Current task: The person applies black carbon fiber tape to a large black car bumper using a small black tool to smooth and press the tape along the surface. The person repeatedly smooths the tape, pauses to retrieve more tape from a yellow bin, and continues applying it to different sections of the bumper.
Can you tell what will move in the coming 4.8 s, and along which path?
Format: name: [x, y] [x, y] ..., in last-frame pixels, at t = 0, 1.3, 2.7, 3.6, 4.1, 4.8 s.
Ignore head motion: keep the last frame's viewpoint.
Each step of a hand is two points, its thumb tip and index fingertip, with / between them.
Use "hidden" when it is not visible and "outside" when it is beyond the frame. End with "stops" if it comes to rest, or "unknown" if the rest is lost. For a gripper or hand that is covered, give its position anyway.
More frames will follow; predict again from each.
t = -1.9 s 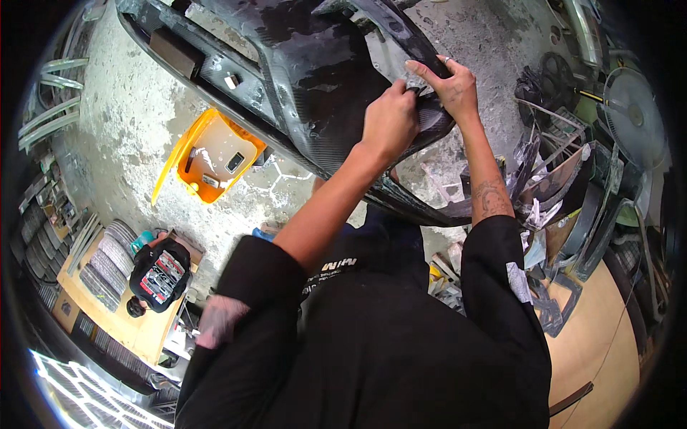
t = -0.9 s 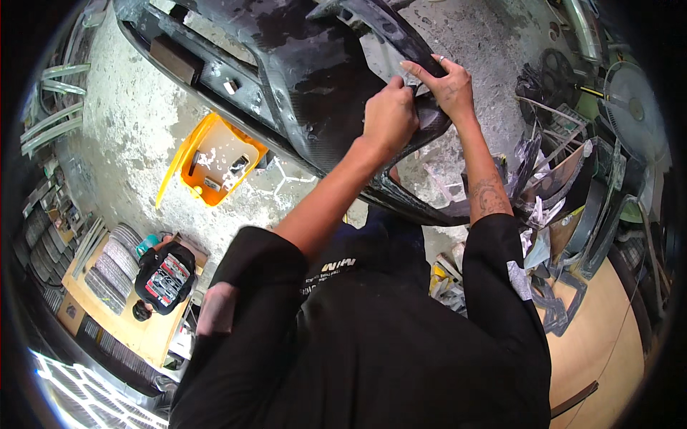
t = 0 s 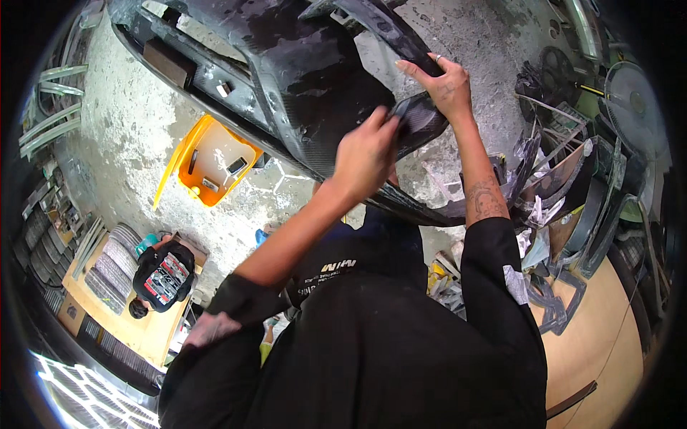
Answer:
black sanding block wrapped in sandpaper: [393, 118] [400, 111] [398, 95] [372, 142] [282, 141] [232, 144]
left hand: [393, 140]/[395, 132] [403, 126]/[403, 122] [399, 107]/[404, 98] [372, 158]/[380, 147] [401, 94]/[402, 91] [230, 148]/[230, 143]
right hand: [400, 70]/[427, 59] [398, 71]/[430, 58] [396, 67]/[425, 54] [402, 70]/[432, 58] [399, 63]/[426, 52] [458, 63]/[467, 60]

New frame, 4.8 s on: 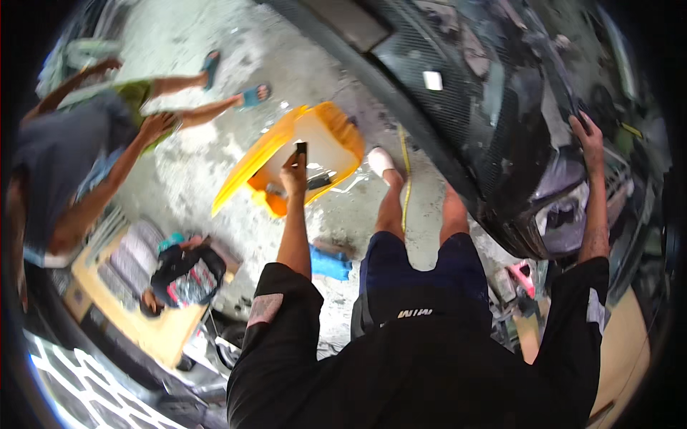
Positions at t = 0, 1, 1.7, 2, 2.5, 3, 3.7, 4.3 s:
black sanding block wrapped in sandpaper: [302, 152] [534, 180] [493, 214] [324, 296] [279, 270] [280, 265] [287, 282] [294, 296]
left hand: [300, 156]/[298, 150] [517, 195]/[534, 166] [490, 231]/[501, 176] [333, 295]/[320, 296] [281, 268]/[276, 265] [280, 264]/[276, 261] [266, 274]/[262, 268] [295, 292]/[291, 287]
right hand: [570, 116]/[569, 110] [543, 105]/[541, 91] [551, 107]/[555, 89] [560, 190]/[569, 178] [484, 260]/[489, 252] outside outside [321, 355]/[326, 330]

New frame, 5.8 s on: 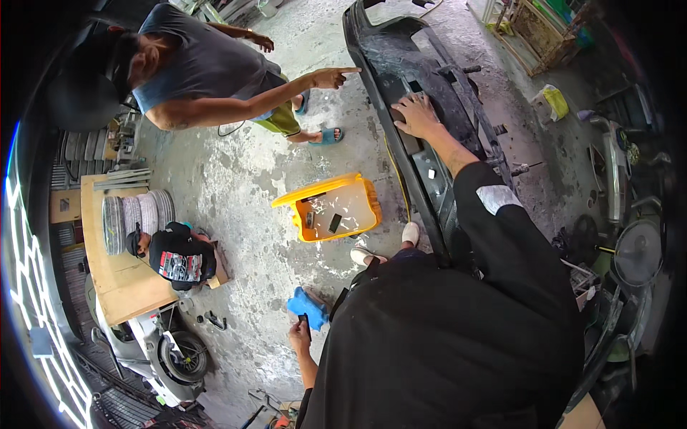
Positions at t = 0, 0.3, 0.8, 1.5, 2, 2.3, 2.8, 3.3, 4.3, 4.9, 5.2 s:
black sanding block wrapped in sandpaper: [304, 324] [301, 323] [298, 322] [298, 313] [288, 257] [285, 289] [300, 342] [279, 311] [255, 287] stops
left hand: [303, 322]/[300, 323] [324, 340]/[322, 342] [298, 318]/[295, 320] [301, 310]/[298, 310] [288, 257]/[286, 255] [287, 285]/[284, 286] [299, 337]/[298, 341] [280, 308]/[279, 309] [258, 284]/[257, 283] stops
right hand: [394, 124]/[392, 108] [395, 125]/[387, 119] [406, 119]/[387, 118] [394, 251]/[393, 244] [386, 224]/[403, 196] [367, 155]/[378, 123] [355, 99]/[361, 77] [360, 205]/[372, 204] [391, 226]/[424, 219] [396, 224]/[431, 220] [395, 224]/[430, 217]

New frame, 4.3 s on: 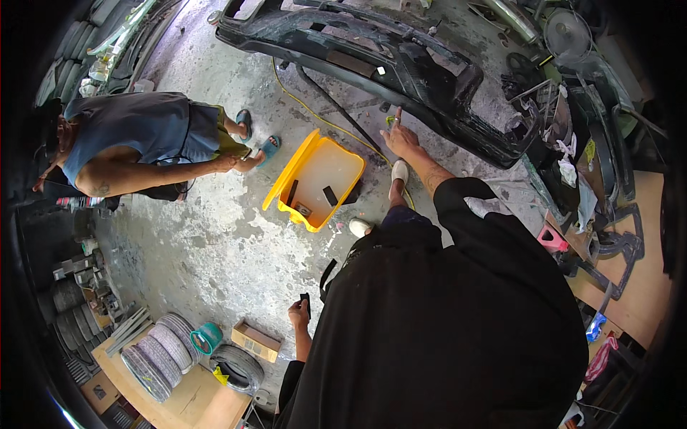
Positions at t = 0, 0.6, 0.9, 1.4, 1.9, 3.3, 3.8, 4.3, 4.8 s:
black sanding block wrapped in sandpaper: [305, 304] [301, 299] [303, 297] [311, 292] [309, 276] [334, 212] [313, 212] [322, 214] [327, 220]
left hand: [306, 298]/[303, 300] [302, 295]/[301, 296] [303, 295]/[300, 297] [312, 289]/[309, 291] [310, 275]/[307, 276] [332, 218]/[331, 210] [316, 221]/[314, 207] [310, 216]/[318, 205] [321, 225]/[317, 213]
right hand: [381, 133]/[402, 107] [384, 130]/[408, 104] [383, 131]/[405, 103] [409, 177]/[418, 152] [447, 240]/[447, 234] [340, 203]/[338, 202] [321, 201]/[324, 194] [324, 201]/[332, 192] [331, 207]/[338, 194]

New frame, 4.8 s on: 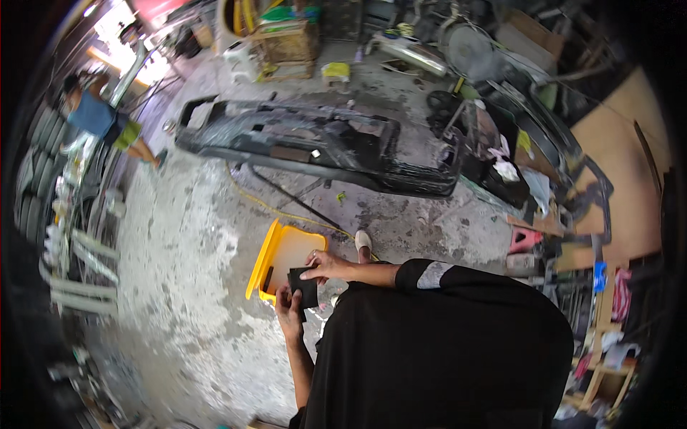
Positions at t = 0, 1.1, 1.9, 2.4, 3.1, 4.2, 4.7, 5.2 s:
black sanding block wrapped in sandpaper: [303, 289] [397, 243] [420, 236] [432, 229] [441, 220] [442, 238] [456, 244] [454, 247]
left hand: [299, 293]/[292, 285] [390, 232]/[394, 225] [411, 224]/[413, 218] [423, 219]/[425, 215] [436, 220]/[427, 209] [443, 231]/[436, 218] [453, 235]/[451, 226] [446, 238]/[448, 233]
right hand: [303, 277]/[307, 266] [404, 235]/[400, 219] [424, 228]/[418, 210] [437, 221]/[430, 205] [455, 217]/[451, 206] [451, 234]/[448, 230] [463, 236]/[456, 216] [461, 237]/[454, 220]

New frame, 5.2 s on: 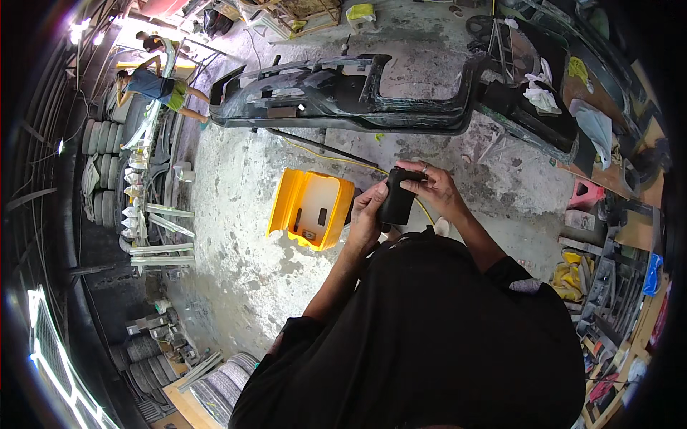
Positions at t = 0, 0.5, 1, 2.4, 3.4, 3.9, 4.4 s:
black sanding block wrapped in sandpaper: [398, 196] [403, 193] [397, 195] [375, 170] [331, 134] [315, 121] [362, 83]
left hand: [382, 186]/[394, 179] [386, 182]/[397, 180] [389, 182]/[400, 184] [368, 175]/[367, 166] [331, 217]/[332, 217] [318, 127]/[310, 123] [371, 87]/[368, 84]
right hand: [404, 185]/[398, 164] [407, 180]/[400, 162] [405, 182]/[406, 167] [397, 165]/[400, 156] [395, 157]/[401, 155] [361, 57]/[367, 51] [349, 69]/[359, 58]

